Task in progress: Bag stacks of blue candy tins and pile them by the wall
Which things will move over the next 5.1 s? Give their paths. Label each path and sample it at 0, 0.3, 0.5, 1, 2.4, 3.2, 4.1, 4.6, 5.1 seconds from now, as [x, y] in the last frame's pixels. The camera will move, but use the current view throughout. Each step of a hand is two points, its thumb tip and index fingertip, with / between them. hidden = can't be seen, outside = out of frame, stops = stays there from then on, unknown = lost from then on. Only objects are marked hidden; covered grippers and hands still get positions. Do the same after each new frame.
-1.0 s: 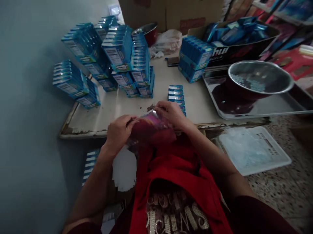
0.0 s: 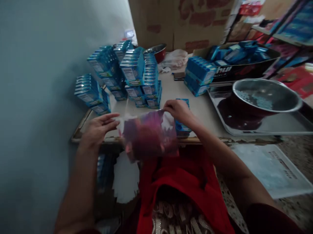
shiny holographic sticker sheet: [150, 135] [141, 131] [142, 136] [144, 138] [135, 127] stops
small silver sticker strip: hidden hidden hidden hidden [171, 116] [178, 116] stops
small silver sticker strip: hidden hidden hidden hidden [176, 129] hidden [181, 117] [178, 121] [182, 123]
left hand: [122, 124]/[119, 117] [114, 119]/[111, 113] [114, 120]/[112, 113] [115, 120]/[113, 115] [170, 114]/[166, 119] [177, 114]/[170, 117] [179, 118]/[175, 123] [178, 119]/[171, 122] [181, 122]/[175, 129]
right hand: [164, 109]/[163, 112] [157, 103]/[157, 105] [131, 110]/[129, 110] [120, 128]/[116, 121] [176, 112]/[180, 117] [183, 115]/[185, 118] [181, 103]/[188, 105] [183, 119]/[186, 117] [184, 120]/[192, 120]

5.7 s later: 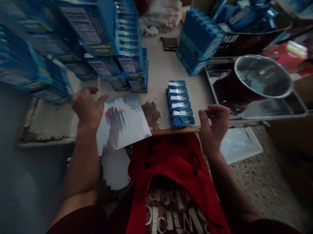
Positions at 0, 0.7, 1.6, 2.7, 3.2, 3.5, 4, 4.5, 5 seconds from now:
shiny holographic sticker sheet: [122, 122] [137, 125] [138, 127] [139, 123] [130, 124] [124, 126] stops
small silver sticker strip: hidden hidden hidden [108, 110] [117, 107] [124, 104] [175, 115] [178, 121] [179, 121]
left hand: [112, 99]/[104, 94] [107, 113]/[107, 112] [104, 112]/[105, 106] [109, 106]/[110, 103] [98, 107]/[98, 99] [119, 106]/[121, 105] [170, 113]/[166, 121] [178, 120]/[173, 127] [180, 120]/[173, 127]
right hand: [198, 114]/[204, 111] [124, 118]/[124, 113] [109, 114]/[107, 110] [113, 111]/[113, 113] [115, 97]/[117, 95] [123, 101]/[126, 95] [179, 109]/[187, 104] [185, 119]/[191, 114] [183, 119]/[192, 114]

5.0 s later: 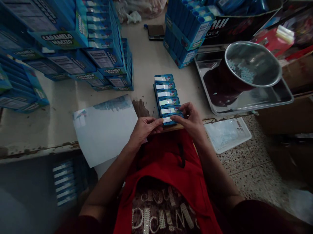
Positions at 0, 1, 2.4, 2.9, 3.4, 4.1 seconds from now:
shiny holographic sticker sheet: [108, 129] [108, 129] [108, 129] [108, 129] [116, 128] [125, 129]
single tray of blue candy tins: [167, 99] [167, 101] [142, 57] stops
two-tier stack of blue candy tins: [188, 33] [188, 33] [188, 25] [189, 57] [186, 84] [186, 84]
left hand: [167, 119]/[162, 126] [161, 105]/[153, 98] [173, 106]/[174, 102] [81, 128]/[72, 124] [92, 113]/[85, 103] [91, 115]/[94, 116]
right hand: [171, 117]/[181, 111] [182, 100]/[178, 89] [179, 55]/[204, 39] [175, 90]/[205, 76] [183, 123]/[206, 110] [98, 113]/[93, 107]

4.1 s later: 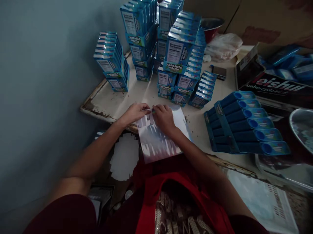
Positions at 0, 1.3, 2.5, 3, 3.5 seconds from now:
shiny holographic sticker sheet: [164, 133] [158, 128] stops
small silver sticker strip: hidden [194, 138] [235, 96] [233, 96] [239, 96]
left hand: [150, 112]/[149, 113] [190, 135]/[185, 136] [235, 95]/[221, 99] [230, 97]/[219, 103] [240, 98]/[225, 104]
right hand: [154, 112]/[152, 106] [204, 139]/[204, 143] [237, 95]/[245, 92] [232, 96]/[246, 99] unknown

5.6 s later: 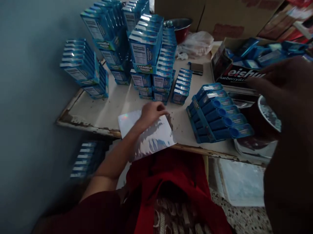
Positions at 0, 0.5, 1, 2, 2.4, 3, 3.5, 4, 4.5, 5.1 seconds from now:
small silver sticker strip: hidden hidden hidden [168, 125] [182, 123] [217, 110] [213, 104] [211, 105] [216, 104] [216, 104]
small silver sticker strip: hidden hidden hidden [180, 144] [191, 144] [210, 131] [224, 122] [227, 118] [230, 116] [225, 109]
left hand: [169, 111]/[164, 110] [140, 116]/[139, 113] [137, 113]/[138, 114] [151, 115]/[155, 118] [176, 127]/[171, 129] [211, 112]/[205, 115] [208, 106]/[202, 108] [208, 107]/[201, 108] [206, 110]/[201, 112] [228, 111]/[212, 115]
right hand: [202, 101]/[206, 102] [145, 116]/[141, 110] [144, 117]/[140, 110] [175, 120]/[175, 123] [188, 121]/[189, 124] [225, 103]/[227, 107] [219, 101]/[224, 103] [218, 102]/[226, 102] [223, 94]/[232, 97] [225, 88]/[232, 89]

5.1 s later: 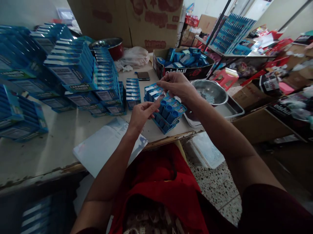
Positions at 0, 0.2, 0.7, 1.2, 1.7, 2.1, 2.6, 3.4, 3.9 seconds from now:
shiny holographic sticker sheet: [109, 146] [109, 146] [109, 146] [109, 146] [110, 150] [116, 151] [114, 153] [117, 154] [118, 153]
left hand: [159, 100]/[157, 107] [159, 103]/[155, 109] [160, 105]/[156, 109] [162, 104]/[158, 113] [126, 119]/[123, 119] [106, 138]/[102, 132] stops
right hand: [154, 85]/[160, 84] [159, 95]/[162, 87] [166, 99]/[167, 93] [167, 101]/[169, 95] [172, 94]/[172, 85] [118, 129]/[111, 125] [116, 129]/[110, 123] [117, 131]/[114, 125] [119, 131]/[119, 130]

